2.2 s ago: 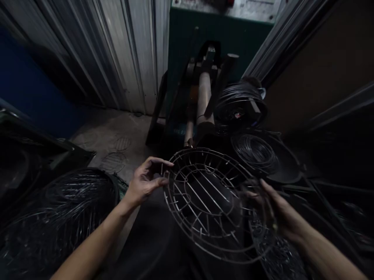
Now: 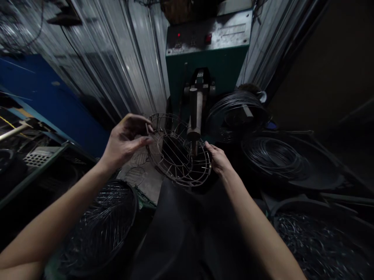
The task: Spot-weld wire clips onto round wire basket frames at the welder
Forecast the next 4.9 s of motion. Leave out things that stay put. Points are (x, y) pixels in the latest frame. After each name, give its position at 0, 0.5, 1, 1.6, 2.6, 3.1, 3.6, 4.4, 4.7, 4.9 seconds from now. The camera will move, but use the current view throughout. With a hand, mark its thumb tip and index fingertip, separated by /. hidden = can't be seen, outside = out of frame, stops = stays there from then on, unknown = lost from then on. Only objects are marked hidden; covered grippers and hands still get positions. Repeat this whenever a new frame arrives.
round wire basket frame: (178, 151) (173, 159) (173, 160) (173, 161) (180, 158) (193, 155) (189, 153) (171, 160) stops
left hand: (152, 142)/(147, 126) (143, 165)/(133, 153) (141, 165)/(132, 155) (143, 171)/(133, 159) (158, 160)/(147, 146) (202, 143)/(188, 123) (182, 160)/(174, 136) (146, 177)/(134, 166) stops
right hand: (203, 140)/(204, 145) (208, 149)/(206, 150) (202, 163)/(201, 157) (203, 159)/(205, 156) (205, 153)/(206, 156) (200, 156)/(196, 158) unknown

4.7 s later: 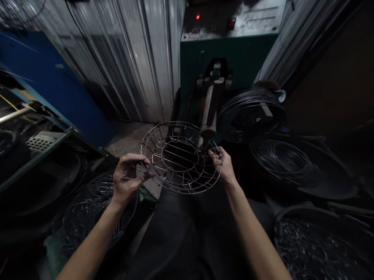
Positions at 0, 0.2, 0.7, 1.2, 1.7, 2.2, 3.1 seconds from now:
round wire basket frame: (181, 157) (182, 156) (182, 155) (183, 162) (184, 182) (194, 266) (207, 259)
left hand: (155, 174)/(143, 160) (156, 173)/(144, 159) (155, 171)/(143, 159) (159, 184)/(152, 172) (191, 225)/(195, 221) (180, 216)/(182, 211) (209, 255)/(205, 243)
right hand: (209, 150)/(212, 153) (210, 150)/(213, 153) (210, 149)/(213, 153) (242, 174)/(240, 171) (197, 224)/(189, 215) (194, 222)/(192, 221) (205, 230)/(198, 230)

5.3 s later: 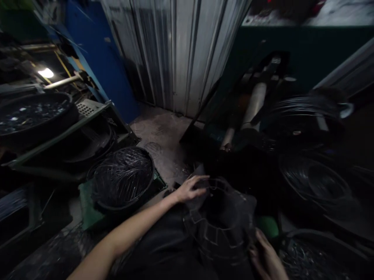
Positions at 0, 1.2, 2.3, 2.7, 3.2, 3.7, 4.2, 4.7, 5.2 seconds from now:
round wire basket frame: (219, 222) (209, 207) (216, 203) (217, 201) (219, 202) (223, 209) (214, 205) (214, 204) (213, 199)
plain wire ring: hidden hidden hidden hidden outside (303, 196) (216, 211) (214, 210) (212, 205)
left hand: (202, 190)/(205, 177) (195, 187)/(191, 175) (196, 185)/(196, 176) (197, 185)/(195, 176) (201, 183)/(197, 174) (193, 173)/(206, 173) (190, 182)/(192, 178) stops

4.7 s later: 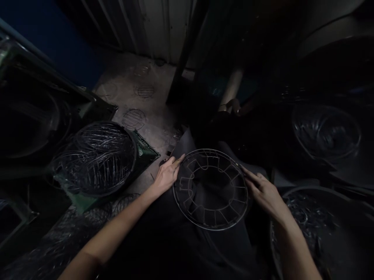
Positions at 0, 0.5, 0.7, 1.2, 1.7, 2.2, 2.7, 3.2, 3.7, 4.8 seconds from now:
round wire basket frame: (211, 189) (209, 185) (211, 187) (209, 185) (209, 183) (211, 185) (216, 180) (216, 186) (220, 184) (218, 182)
plain wire ring: (211, 190) (204, 188) (204, 189) (203, 185) (203, 179) (210, 178) (221, 174) (222, 180) (227, 180) (222, 176)
left hand: (179, 165)/(184, 155) (177, 163)/(181, 156) (179, 163)/(182, 155) (175, 165)/(180, 157) (178, 166)/(182, 157) (179, 170)/(182, 160) (181, 168)/(184, 159) (179, 169)/(184, 161) (181, 169)/(185, 161) (175, 171)/(180, 168)
right hand: (246, 178)/(239, 168) (246, 176)/(241, 168) (248, 177)/(242, 169) (242, 179)/(238, 172) (238, 209)/(244, 191) (212, 230)/(241, 211) (207, 220)/(242, 208) (194, 230)/(240, 222) (193, 224)/(239, 226) (194, 228)/(243, 227)

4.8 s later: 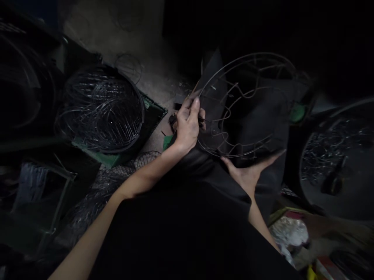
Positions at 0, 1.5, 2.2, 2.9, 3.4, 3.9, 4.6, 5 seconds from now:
round wire basket frame: (248, 109) (243, 106) (240, 108) (256, 128) (240, 118) stops
plain wire ring: (248, 107) (243, 106) (240, 108) (256, 128) (240, 118) stops
round wire grate with parallel bars: hidden hidden hidden hidden hidden hidden (106, 117) (251, 106)
left hand: (198, 94)/(204, 90) (197, 114)/(198, 112) (194, 113)/(195, 109) (201, 108)/(203, 101) (90, 118)/(88, 114) (92, 124)/(92, 120) (102, 121)/(99, 113) (189, 31)/(184, 35)
right hand: (222, 157)/(278, 148) (220, 148)/(226, 142) (247, 153)/(242, 146) unknown

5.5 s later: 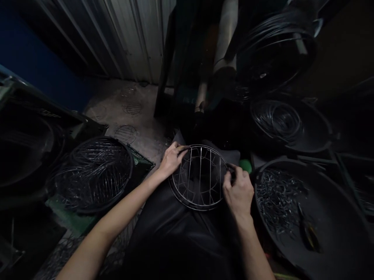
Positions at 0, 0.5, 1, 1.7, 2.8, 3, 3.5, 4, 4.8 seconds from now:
round wire basket frame: (200, 178) (198, 178) (200, 176) (198, 179) (210, 156) (206, 153) (202, 150) (205, 155) (207, 156)
round wire grate with parallel bars: (200, 176) (200, 175) (207, 171) (202, 176) (213, 157) (208, 154) (209, 151) (209, 154) (211, 155)
left hand: (187, 150)/(190, 147) (183, 156)/(185, 155) (192, 145)/(193, 144) (185, 153)/(185, 143) (193, 169)/(191, 136) (198, 158)/(198, 127) (197, 149)/(199, 129) (194, 154)/(201, 133) (194, 157)/(205, 138)
right hand: (229, 171)/(228, 165) (229, 179)/(227, 169) (236, 177)/(235, 167) (228, 177)/(229, 170) (228, 166)/(220, 158) (226, 164)/(218, 156) (252, 167)/(249, 156) (271, 191)/(270, 196) (243, 199)/(240, 198)

